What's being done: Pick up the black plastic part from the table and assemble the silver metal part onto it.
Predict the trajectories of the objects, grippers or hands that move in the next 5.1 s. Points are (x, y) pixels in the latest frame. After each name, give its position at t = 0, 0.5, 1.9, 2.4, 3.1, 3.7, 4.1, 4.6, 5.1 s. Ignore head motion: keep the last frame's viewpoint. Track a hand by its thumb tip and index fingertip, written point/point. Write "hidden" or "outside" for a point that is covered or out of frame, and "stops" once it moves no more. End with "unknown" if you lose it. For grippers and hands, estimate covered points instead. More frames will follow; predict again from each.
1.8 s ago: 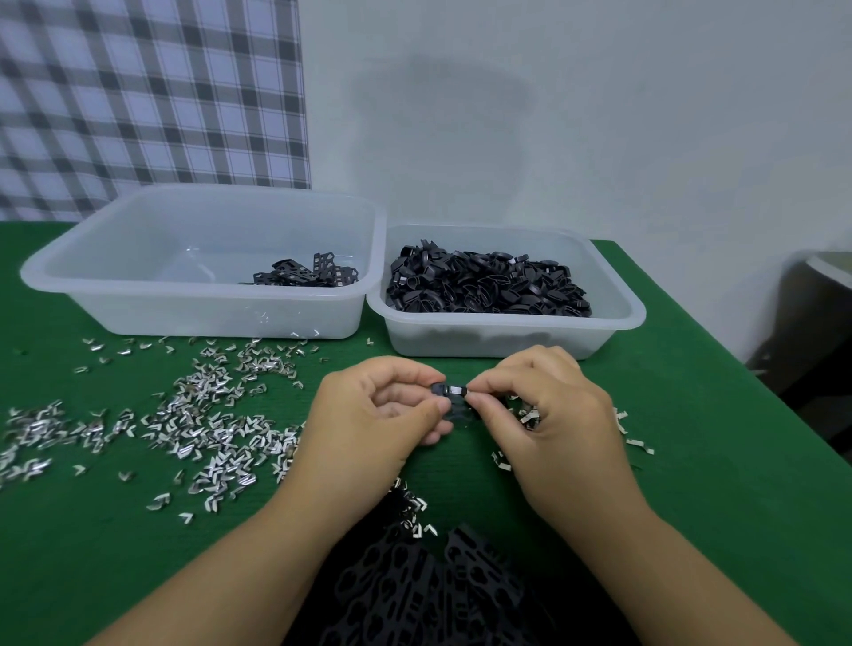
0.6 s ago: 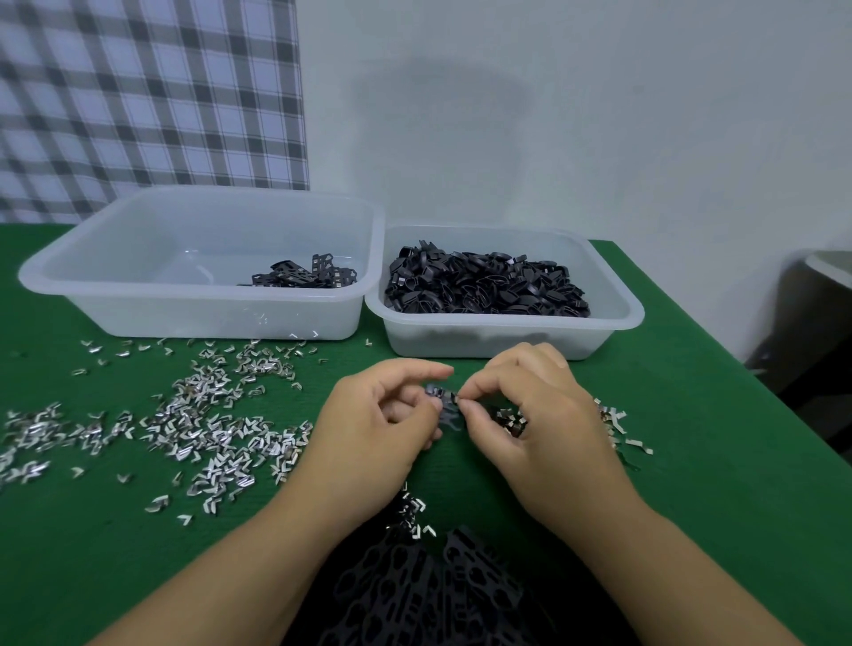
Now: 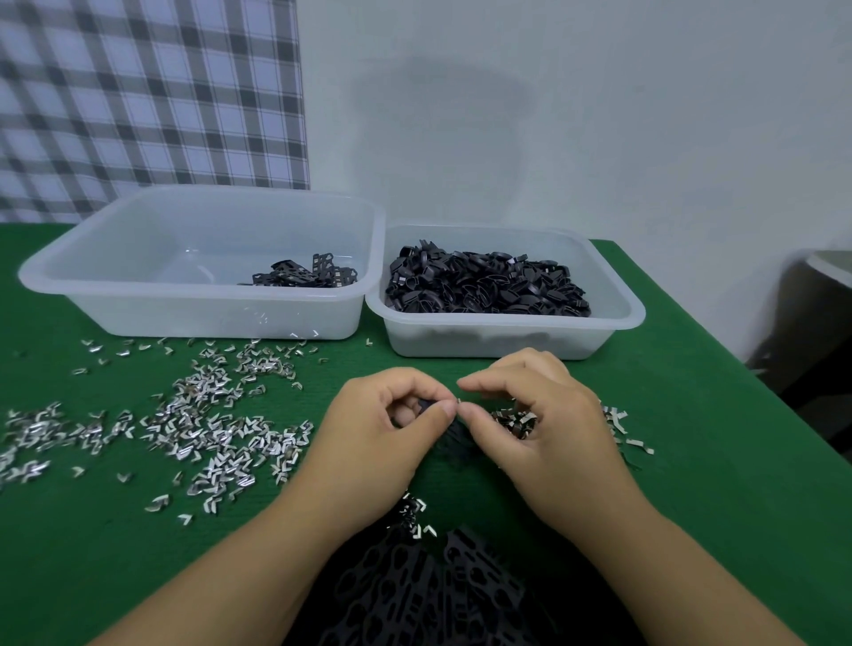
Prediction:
black perforated plastic plate: (449, 429) (449, 432) (453, 404) (448, 403) (441, 390) (449, 412) (449, 419) (451, 424) (449, 399)
small silver metal clip: (458, 401) (460, 405) (450, 395) (444, 397) (435, 382) hidden hidden hidden (437, 389)
left hand: (454, 403)/(461, 410) (453, 406)/(464, 409) (449, 413)/(456, 397) (448, 414)/(455, 400) (421, 391)/(427, 378) (443, 405)/(466, 399) (452, 403)/(463, 410) (457, 402)/(458, 412) (438, 400)/(451, 381)
right hand: (457, 408)/(456, 390) (461, 412)/(462, 407) (460, 397)/(459, 393) (455, 399)/(455, 403) (504, 400)/(490, 404) (482, 393)/(477, 397) (460, 412)/(450, 392) (461, 400)/(465, 395) (486, 386)/(482, 376)

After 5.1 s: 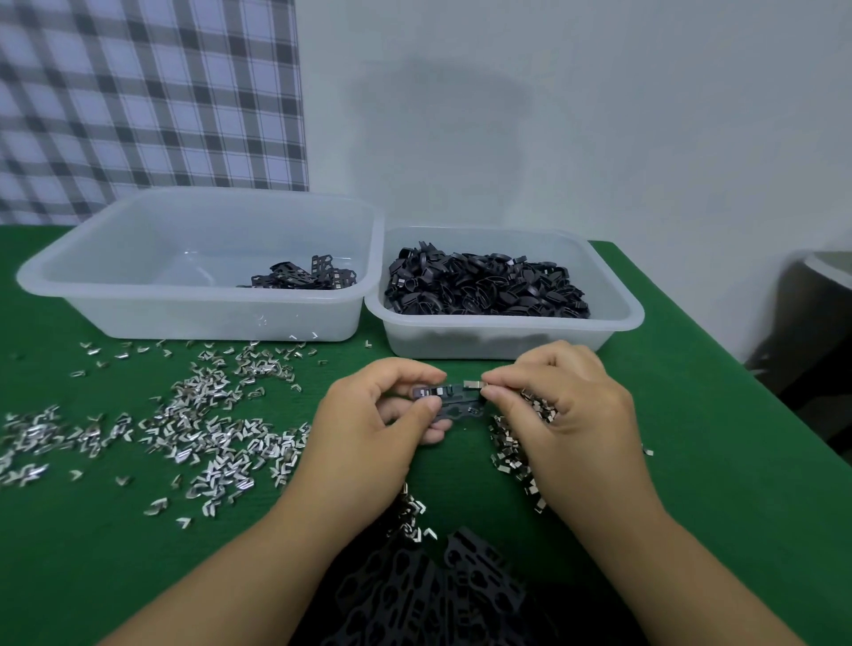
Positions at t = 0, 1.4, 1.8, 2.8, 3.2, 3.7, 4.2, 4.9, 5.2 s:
black perforated plastic plate: (449, 401) (448, 396) (430, 383) (439, 385) (441, 395) (446, 397) stops
small silver metal clip: (473, 385) (459, 388) (439, 374) (448, 374) hidden hidden hidden hidden hidden
tiny bent silver spring: hidden hidden hidden (432, 441) (455, 396) (461, 389) (452, 393) hidden hidden
left hand: (438, 402)/(451, 383) (434, 401)/(449, 369) (412, 385)/(423, 359) (414, 385)/(417, 354) (430, 396)/(429, 369) (440, 404)/(438, 390) (447, 409)/(440, 397) (443, 408)/(443, 382) (444, 407)/(430, 381)
right hand: (486, 388)/(482, 378) (467, 395)/(468, 398) (443, 417)/(440, 398) (432, 442)/(425, 444) (463, 401)/(452, 396) (465, 394)/(457, 369) (460, 396)/(460, 398) (446, 408)/(437, 389) (442, 404)/(433, 398)

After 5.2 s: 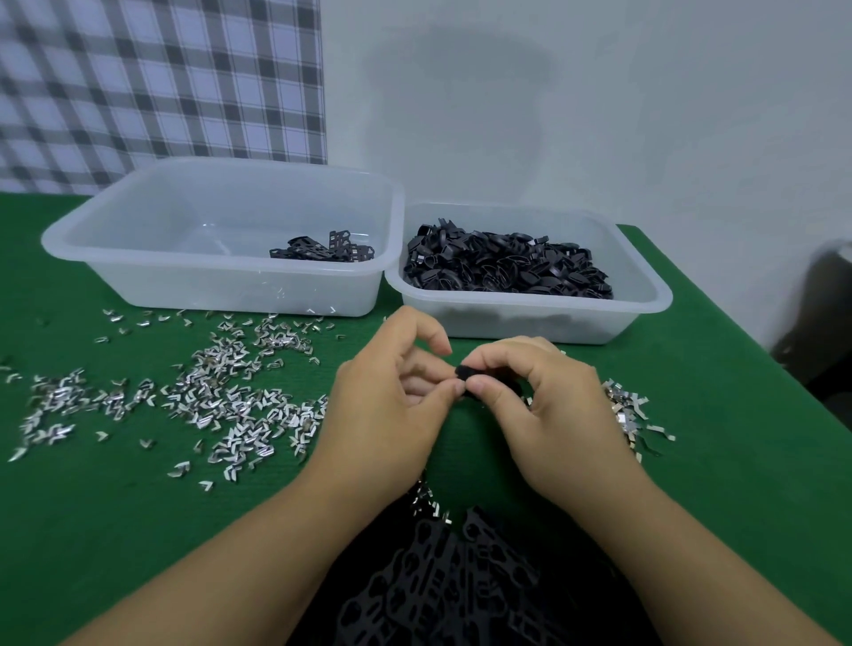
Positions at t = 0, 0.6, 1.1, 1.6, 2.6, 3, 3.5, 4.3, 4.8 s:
black perforated plastic plate: (470, 376) (438, 350) (452, 358) (465, 370) (470, 374) (465, 373) (471, 372) (475, 381) (465, 373)
tiny bent silver spring: hidden (414, 455) (459, 399) (494, 357) (472, 365) (466, 366) hidden hidden hidden
left hand: (464, 383)/(452, 356) (411, 347)/(397, 338) (429, 358)/(418, 339) (446, 370)/(436, 352) (456, 376)/(444, 355) (451, 376)/(472, 351) (465, 380)/(478, 368) (462, 378)/(466, 370) (455, 369)/(457, 364)
right hand: (462, 380)/(454, 373) (415, 461)/(404, 451) (466, 401)/(455, 401) (496, 362)/(489, 351) (486, 370)/(484, 365) (475, 377)/(467, 354) (475, 375)/(460, 368) (504, 260)/(500, 265) (515, 350)/(482, 324)

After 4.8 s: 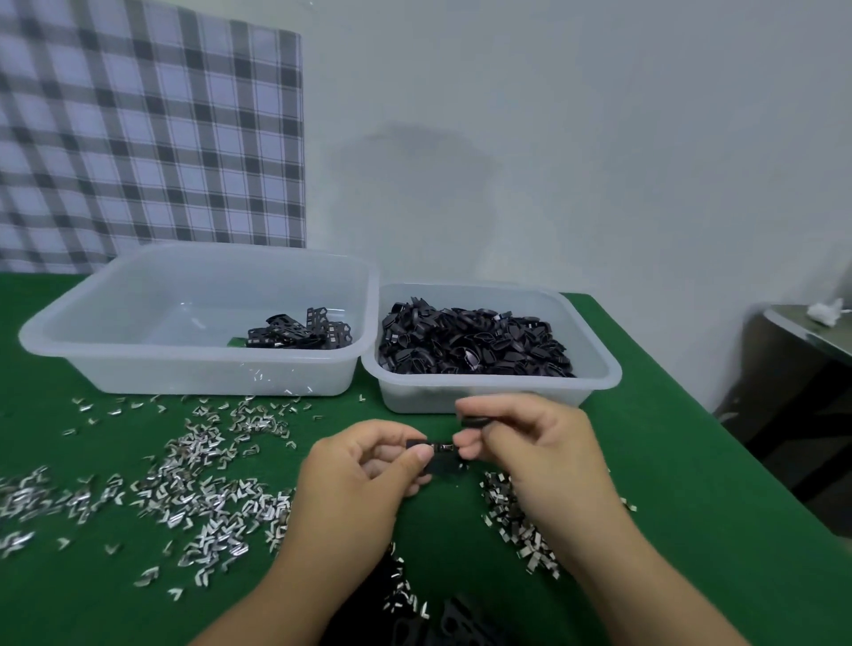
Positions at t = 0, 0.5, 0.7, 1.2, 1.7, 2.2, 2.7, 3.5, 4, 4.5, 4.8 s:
black perforated plastic plate: (438, 457) (429, 450) (427, 450) (430, 450) (428, 442) (429, 444) (429, 446) stops
small black oval plastic piece: (475, 421) (519, 589) (519, 589) (512, 587) (461, 429) (466, 437) (482, 436) (469, 442) (467, 442) (464, 445) (459, 442)
left hand: (429, 452)/(431, 448) (415, 442)/(420, 440) (414, 442)/(417, 438) (415, 439)/(417, 437) (408, 433)/(410, 434) (412, 435)/(414, 436) (414, 437)/(417, 437) (415, 439)/(419, 436) (417, 440)/(421, 438) (419, 443)/(430, 437) (419, 439)/(431, 432)
right hand: (484, 431)/(452, 411) (498, 440)/(486, 429) (502, 509)/(482, 505) (498, 600)/(474, 575) (466, 428)/(469, 408) (467, 439)/(474, 425) (475, 449)/(475, 411) (470, 444)/(464, 428) (469, 443)/(467, 426) (465, 445)/(457, 436) (463, 439)/(451, 426)

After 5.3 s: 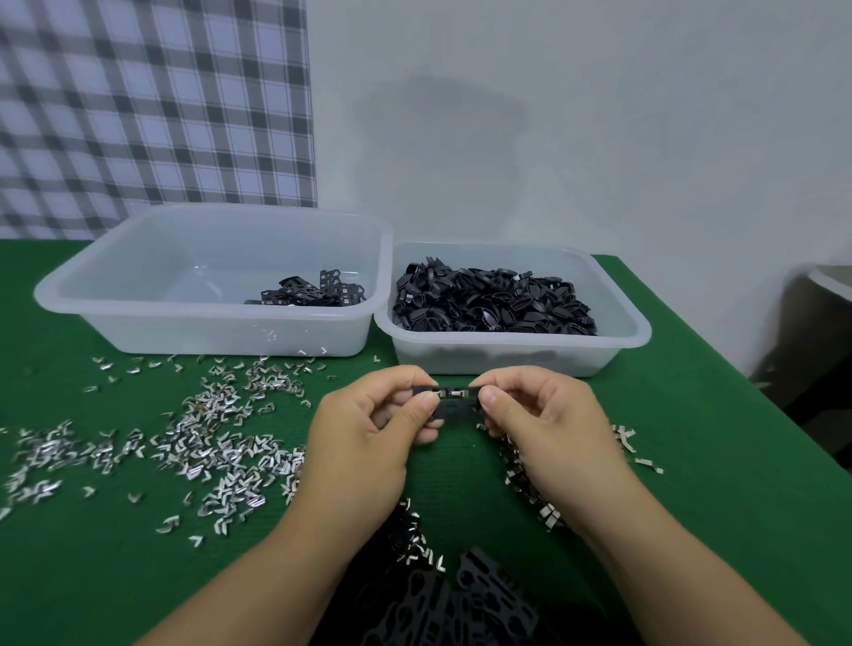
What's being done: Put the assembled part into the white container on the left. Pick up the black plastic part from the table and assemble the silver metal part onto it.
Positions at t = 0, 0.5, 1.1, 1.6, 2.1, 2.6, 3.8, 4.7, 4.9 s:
black perforated plastic plate: (450, 402) (334, 236) hidden hidden hidden hidden hidden hidden hidden
black perforated plastic plate: hidden hidden hidden hidden (524, 488) (468, 393) (444, 413) (458, 458) (469, 436)
small silver metal clip: hidden hidden hidden hidden hidden hidden hidden (479, 416) (489, 399)
left hand: (435, 397)/(447, 388) (390, 367)/(428, 377) (475, 507)/(476, 495) outside/(454, 557) (465, 495)/(459, 494) (446, 370)/(447, 388) (430, 402)/(434, 381) (466, 414)/(472, 428) (448, 413)/(472, 406)
right hand: (475, 390)/(464, 392) (351, 213)/(348, 209) (484, 458)/(474, 469) (467, 581)/(443, 550) (524, 466)/(507, 452) (490, 414)/(479, 392) (502, 420)/(494, 406) (481, 420)/(473, 413) (501, 405)/(498, 406)

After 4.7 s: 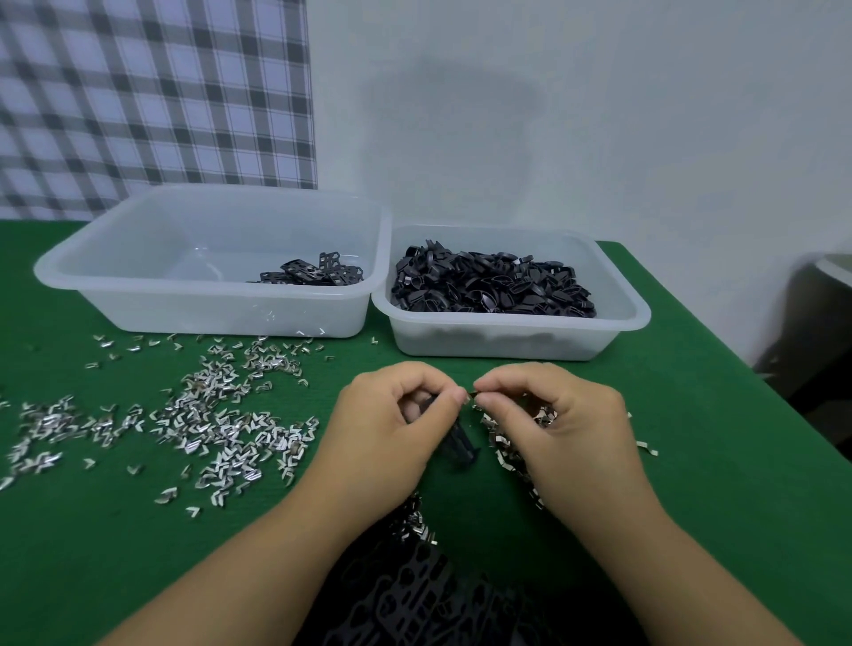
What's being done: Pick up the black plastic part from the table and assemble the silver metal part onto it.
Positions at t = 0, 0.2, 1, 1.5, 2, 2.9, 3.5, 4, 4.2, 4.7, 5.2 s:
black perforated plastic plate: (451, 436) (463, 414) (460, 393) (463, 392) (463, 397) (451, 382) (452, 382) (440, 381) (446, 392) (451, 441) (456, 389)
small silver metal clip: (473, 394) (484, 378) (483, 377) (466, 383) (461, 386) (446, 372) (446, 372) (434, 370) (443, 379) (447, 377) (451, 376)
small silver metal clip: hidden hidden hidden hidden hidden hidden hidden (493, 403) (488, 394) (464, 399) (478, 384)
left hand: (461, 393)/(466, 407) (443, 393)/(467, 385) (436, 388)/(455, 350) (451, 396)/(455, 384) (457, 400)/(463, 391) (430, 382)/(433, 343) (430, 382)/(437, 358) (416, 379)/(426, 358) (420, 385)/(446, 360) (456, 390)/(461, 412) (434, 381)/(443, 353)
right hand: (475, 399)/(467, 391) (496, 384)/(492, 385) (496, 383)/(493, 379) (482, 388)/(483, 390) (472, 392)/(468, 390) (504, 395)/(492, 396) (486, 413)/(480, 421) (494, 407)/(492, 412) (495, 403)/(492, 394) (467, 408)/(469, 395) (494, 391)/(494, 385)

